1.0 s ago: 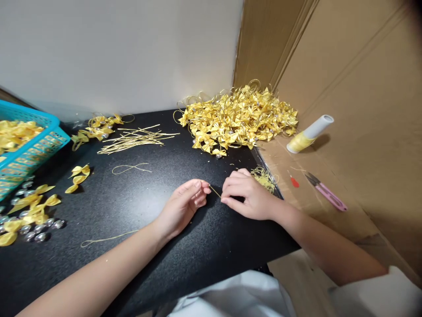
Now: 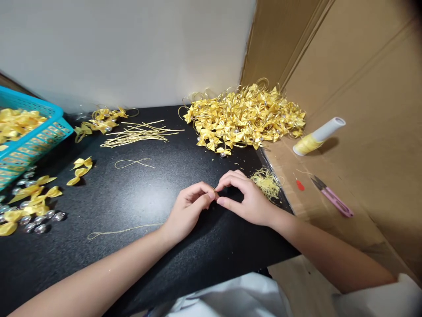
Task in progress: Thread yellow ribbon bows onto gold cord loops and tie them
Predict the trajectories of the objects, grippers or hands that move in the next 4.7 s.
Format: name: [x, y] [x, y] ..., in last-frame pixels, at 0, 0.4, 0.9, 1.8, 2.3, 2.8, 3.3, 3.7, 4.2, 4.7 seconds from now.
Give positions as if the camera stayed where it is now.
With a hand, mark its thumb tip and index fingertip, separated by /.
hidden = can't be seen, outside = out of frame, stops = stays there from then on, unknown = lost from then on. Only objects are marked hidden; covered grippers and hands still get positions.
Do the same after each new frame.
long gold thread: [155, 225] [155, 224] [155, 225] [122, 231] [117, 232] [142, 225] stops
left hand: [213, 194]/[214, 204] [217, 193]/[215, 199] [217, 193]/[215, 191] [221, 193]/[217, 204] [221, 193]/[221, 203] [221, 192]/[218, 200] [217, 191]/[211, 203] [210, 193]/[207, 201] [212, 193]/[208, 203] [215, 198]/[207, 206]
right hand: [218, 199]/[220, 196] [218, 195]/[223, 199] [218, 193]/[223, 198] [220, 192]/[225, 198] [220, 196]/[226, 196] [223, 190]/[227, 195] [233, 186]/[238, 190] [239, 185]/[245, 189] [226, 200]/[222, 187] [240, 191]/[243, 198]

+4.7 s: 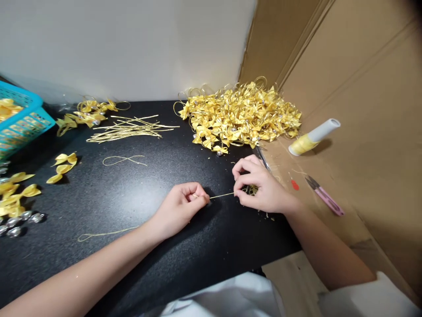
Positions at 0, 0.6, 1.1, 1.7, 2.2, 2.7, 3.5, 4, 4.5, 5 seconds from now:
long gold thread: [136, 228] [129, 237] [187, 224] [191, 217] [192, 218] [191, 217] [191, 215] [190, 216] [181, 221] [183, 305]
pink thread snips: [324, 195] [324, 195] [324, 195] [324, 195] [325, 193] [321, 197] [271, 212] [274, 210] [317, 194] [313, 197]
left hand: [211, 198]/[203, 206] [240, 203]/[243, 183] [260, 201]/[250, 214] [251, 201]/[231, 211] [253, 199]/[241, 216] [256, 202]/[256, 212] [258, 201]/[256, 214] [257, 200]/[256, 214] [263, 207]/[261, 221] outside
right hand: [237, 191]/[240, 197] [254, 187]/[253, 193] [267, 204]/[261, 193] [273, 198]/[272, 203] [321, 191]/[328, 184] [325, 200]/[313, 206] [274, 207]/[262, 216] [277, 207]/[267, 215] [313, 191]/[315, 187] [142, 256]/[147, 271]

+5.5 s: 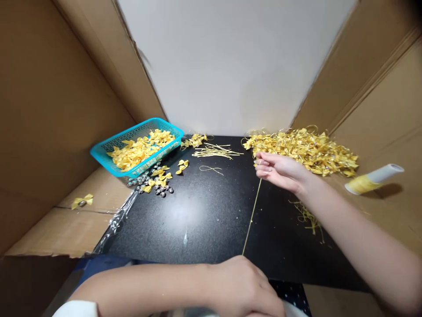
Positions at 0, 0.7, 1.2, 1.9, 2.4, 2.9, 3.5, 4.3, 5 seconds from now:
yellow ribbon bow: [183, 163] [183, 162] [190, 156] [247, 193] [246, 197] [249, 190] [250, 193] stops
left hand: outside [189, 163]/[193, 160] [199, 158]/[193, 157] [250, 190]/[249, 187] [251, 193]/[250, 179] [248, 189]/[248, 188] [250, 194]/[250, 187] [252, 196]/[253, 188] [254, 197]/[253, 189]
right hand: [258, 156]/[259, 156] [270, 168]/[269, 160] [260, 189]/[264, 194] [260, 190]/[257, 187] [258, 195]/[256, 198] [260, 196]/[258, 197] [258, 197]/[257, 200] [256, 198]/[255, 201] [256, 195]/[255, 197]

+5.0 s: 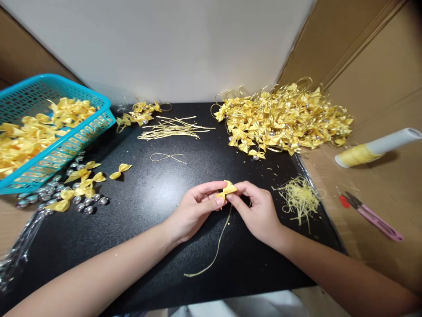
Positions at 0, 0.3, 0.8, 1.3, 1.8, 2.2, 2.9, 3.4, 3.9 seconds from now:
long gold thread: [220, 238] [220, 238] [225, 230] [252, 185] [263, 184] [251, 186] [256, 180] [237, 181] [250, 196]
yellow ribbon bow: [226, 191] [224, 196] [229, 199] [226, 193] [230, 199] [233, 203] [230, 198] [225, 197] [230, 203]
left hand: [225, 202]/[225, 186] [228, 205]/[230, 188] [231, 209]/[234, 195] [225, 205]/[230, 188] [230, 211]/[235, 195] [233, 214]/[240, 199] [229, 205]/[233, 193] [228, 205]/[231, 193] [227, 206]/[235, 199]
right hand: [230, 196]/[228, 197] [232, 193]/[226, 194] [256, 174]/[256, 179] [378, 78]/[380, 98] [353, 70]/[376, 89] [320, 18]/[352, 49] [283, 80]/[287, 110] [263, 39]/[267, 88] [263, 82]/[267, 125]

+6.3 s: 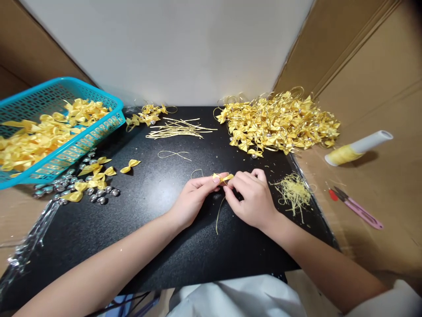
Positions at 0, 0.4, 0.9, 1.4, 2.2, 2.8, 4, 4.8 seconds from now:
long gold thread: [220, 208] [220, 206] [221, 206] [222, 203] [234, 187] [243, 166] [272, 155] [255, 166]
yellow ribbon bow: [223, 178] [225, 178] [221, 174] [225, 178] [235, 201] [230, 193] [223, 205] [213, 189]
left hand: [221, 179]/[229, 177] [224, 180]/[231, 181] [218, 176]/[225, 177] [220, 179]/[229, 178] [235, 200]/[237, 206] [228, 188]/[235, 192] [223, 197]/[231, 205] [175, 181]/[178, 178]
right hand: [228, 185]/[232, 194] [224, 188]/[228, 192] [226, 198]/[230, 207] [247, 170]/[241, 179] [238, 177]/[236, 181] [258, 113]/[264, 120] [384, 32]/[395, 29] [334, 54]/[347, 52]

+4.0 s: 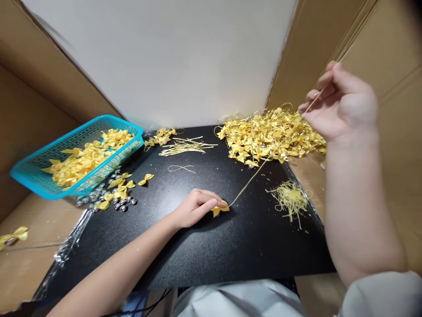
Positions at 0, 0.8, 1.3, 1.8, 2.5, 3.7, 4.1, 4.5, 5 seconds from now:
long gold thread: [264, 164] [244, 174] [243, 178] [237, 174] [238, 172] [229, 189] [232, 184] [251, 178] [264, 130]
yellow ribbon bow: [220, 209] [211, 196] [211, 196] [211, 196] [211, 196] [211, 196] [215, 191] [215, 190] [217, 178]
small silver bell: [133, 202] [133, 202] [162, 196] [200, 188] [209, 189] hidden [225, 195] hidden hidden
left hand: [221, 203]/[230, 211] [181, 190]/[184, 188] [136, 205]/[137, 203] [199, 186]/[207, 188] [205, 187]/[211, 186] [225, 184]/[224, 184] [217, 195]/[214, 189] [217, 193]/[214, 193] [220, 183]/[214, 181]
right hand: [330, 67]/[332, 67] [289, 89]/[292, 89] [269, 104]/[270, 106] [213, 193]/[214, 203] [219, 194]/[222, 203] [216, 196]/[213, 193] [237, 163]/[228, 164] [273, 98]/[263, 114] outside/[297, 6]

